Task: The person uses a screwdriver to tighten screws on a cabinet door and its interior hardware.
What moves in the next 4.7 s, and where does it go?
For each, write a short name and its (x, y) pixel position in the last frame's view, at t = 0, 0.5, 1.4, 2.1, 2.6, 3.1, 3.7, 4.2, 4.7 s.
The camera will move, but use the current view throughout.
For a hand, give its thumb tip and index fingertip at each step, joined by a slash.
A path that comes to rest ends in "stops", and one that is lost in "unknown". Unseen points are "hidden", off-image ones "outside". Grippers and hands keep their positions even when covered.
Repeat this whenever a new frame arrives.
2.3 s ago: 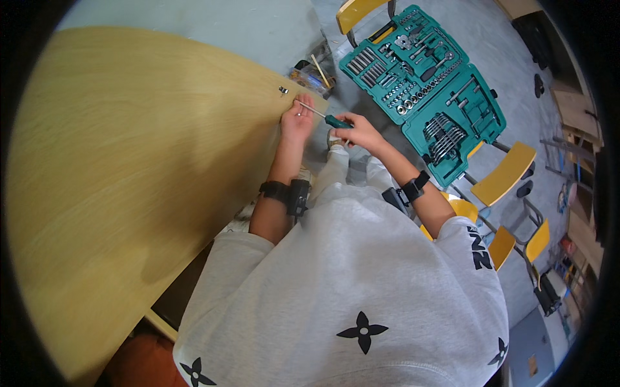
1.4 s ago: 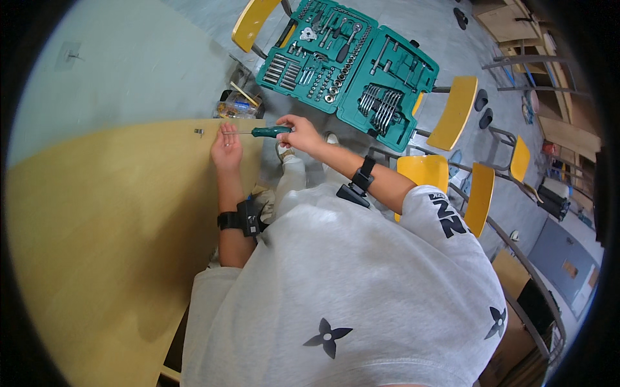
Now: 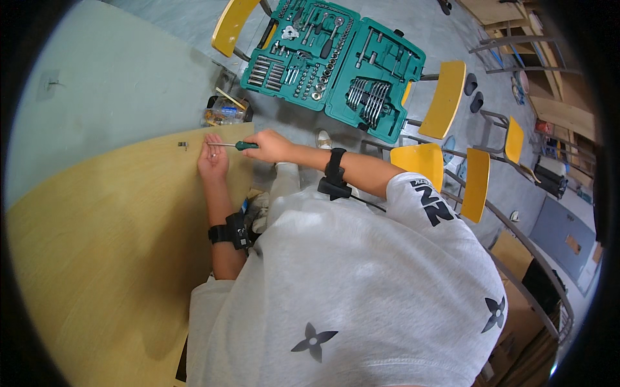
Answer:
green-handled screwdriver: (238, 145) (239, 148) (247, 145) (194, 89) (303, 163) (299, 265) (295, 247) (297, 262) (293, 267)
light wooden cabinet door: (116, 247) (116, 247) (116, 247) (148, 179) (145, 235) (197, 321) (191, 296) (191, 319) (194, 332)
left hand: (204, 143)/(206, 135) (205, 144)/(207, 137) (207, 142)/(211, 138) (281, 216)/(282, 209) (338, 254)/(335, 247) (378, 274)/(374, 269) (425, 219)/(421, 216) (411, 253)/(406, 249) (428, 208)/(424, 205)
right hand: (247, 153)/(248, 145) (245, 154)/(247, 145) (250, 141)/(253, 151) (188, 108)/(184, 108) (286, 181)/(281, 180) (295, 275)/(298, 268) (282, 265)/(285, 261) (298, 269)/(303, 261) (303, 271)/(300, 271)

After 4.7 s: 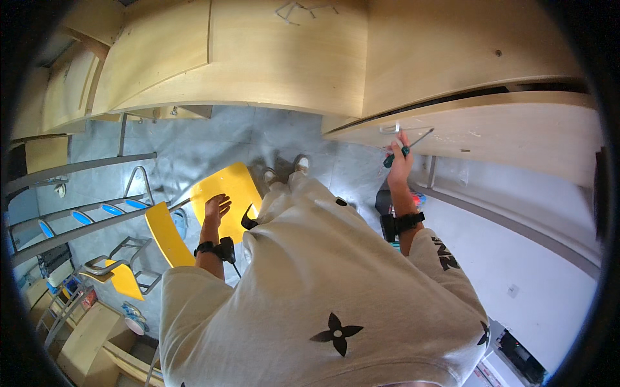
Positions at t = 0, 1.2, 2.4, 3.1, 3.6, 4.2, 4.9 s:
green-handled screwdriver: (404, 151) (417, 262) (383, 254) (391, 255) (392, 256) (405, 273) (415, 263)
light wooden cabinet door: (504, 131) (460, 232) (468, 207) (470, 203) (469, 202) (498, 190) (507, 183)
left hand: (222, 194)/(226, 193) (406, 225)/(407, 227) (427, 240)/(421, 244) (424, 237)/(420, 241) (422, 236)/(417, 239) (424, 241)/(424, 238) (439, 208)/(438, 205)
right hand: (393, 143)/(392, 138) (417, 253)/(424, 248) (387, 255)/(385, 251) (396, 257)/(393, 251) (395, 257)/(392, 253) (411, 286)/(407, 278) (420, 276)/(412, 269)

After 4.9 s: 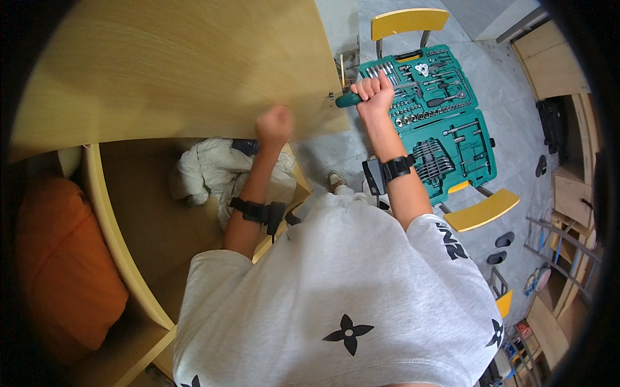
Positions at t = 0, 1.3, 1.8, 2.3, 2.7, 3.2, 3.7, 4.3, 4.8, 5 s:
green-handled screwdriver: (370, 95) (305, 126) (303, 116) (306, 98) (299, 88) (290, 83) (277, 114) (296, 88) (337, 22) (334, 31)
light wooden cabinet door: (184, 73) (184, 73) (184, 73) (184, 73) (166, 56) (165, 64) (170, 62) (172, 61) (183, 71) (226, 64)
left hand: (288, 112)/(286, 113) (263, 168)/(266, 170) (264, 176)/(263, 172) (209, 87)/(184, 65) (210, 78)/(171, 53) (213, 81)/(165, 58) (213, 82)/(166, 59) (213, 81)/(169, 58) (209, 82)/(174, 56) (210, 101)/(178, 79)
right hand: (383, 72)/(380, 95) (298, 142)/(306, 136) (301, 123)/(304, 121) (304, 104)/(310, 100) (296, 92)/(303, 88) (288, 87)/(293, 84) (281, 115)/(285, 109) (292, 95)/(299, 92) (329, 24)/(316, 18) (322, 29)/(312, 30)

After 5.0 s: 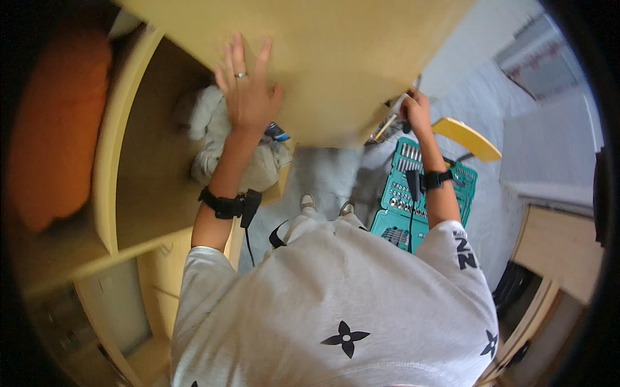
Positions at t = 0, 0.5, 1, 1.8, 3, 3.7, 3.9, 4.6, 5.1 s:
green-handled screwdriver: (412, 106) (362, 202) (252, 207) (253, 206) (254, 202) (253, 203) (250, 202) (274, 219) (335, 229)
light wooden cabinet door: (310, 53) (371, 103) (196, 144) (189, 133) (182, 139) (180, 145) (179, 145) (203, 166) (296, 174)
left hand: (279, 84)/(273, 47) (293, 223)/(294, 217) (248, 249)/(249, 243) (243, 239)/(245, 235) (239, 240)/(241, 235) (243, 247)/(244, 243) (239, 241)/(240, 236) (241, 220)/(237, 210) (306, 204)/(308, 206)
right hand: (406, 98)/(397, 91) (343, 175)/(343, 179) (235, 208)/(241, 206) (235, 200)/(241, 198) (237, 204)/(243, 198) (235, 202)/(244, 197) (234, 203)/(243, 199) (255, 215)/(261, 210) (319, 215)/(321, 200)

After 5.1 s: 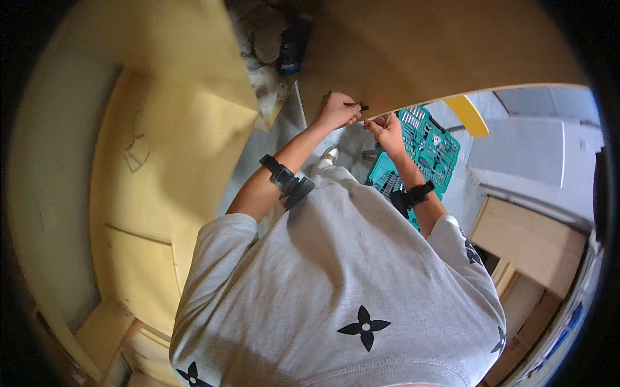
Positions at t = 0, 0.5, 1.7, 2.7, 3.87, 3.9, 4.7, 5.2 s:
green-handled screwdriver: (381, 140) (424, 132) (438, 91) (437, 77) (431, 80) (431, 80) (438, 100) (433, 80)
light wooden cabinet door: (436, 48) (451, 16) outside (473, 4) stops
left hand: (361, 107)/(359, 111) (404, 94)/(402, 97) (422, 46)/(425, 50) (383, 65)/(384, 61) (371, 67)/(381, 67) (371, 67)/(381, 67) (376, 62)/(386, 62) (379, 68)/(385, 67)
right hand: (367, 123)/(371, 110) (428, 121)/(419, 116) (449, 100)/(441, 91) (444, 83)/(436, 76) (436, 86)/(429, 78) (437, 86)/(430, 78) (444, 101)/(437, 90) (440, 85)/(432, 77)

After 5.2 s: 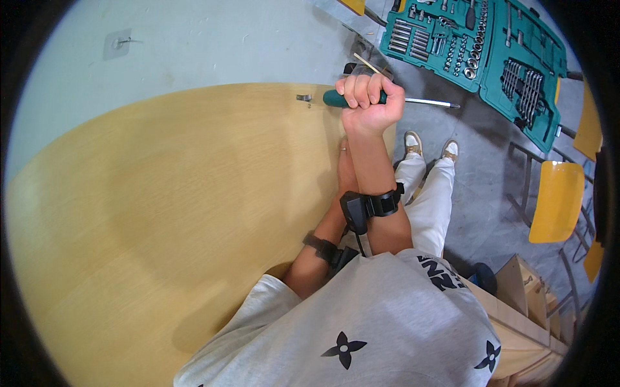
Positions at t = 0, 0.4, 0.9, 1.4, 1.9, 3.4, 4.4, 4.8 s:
green-handled screwdriver: (384, 98) (426, 103) (414, 108) (393, 108) (383, 105) (391, 119) (412, 120) (433, 130)
light wooden cabinet door: (165, 213) (165, 213) (165, 213) (220, 198) (225, 196) stops
left hand: (377, 148)/(373, 137) (363, 141)/(358, 131) (288, 67)/(274, 60) (293, 105)/(276, 98) (301, 112)/(278, 102) (301, 109)/(279, 100) (304, 113)/(280, 101) (309, 111)/(283, 99)
right hand: (388, 79)/(378, 98) (422, 86)/(410, 104) (421, 87)/(412, 104) (394, 89)/(385, 110) (394, 88)/(381, 107) (396, 98)/(383, 117) (414, 106)/(400, 123) (443, 120)/(423, 133)

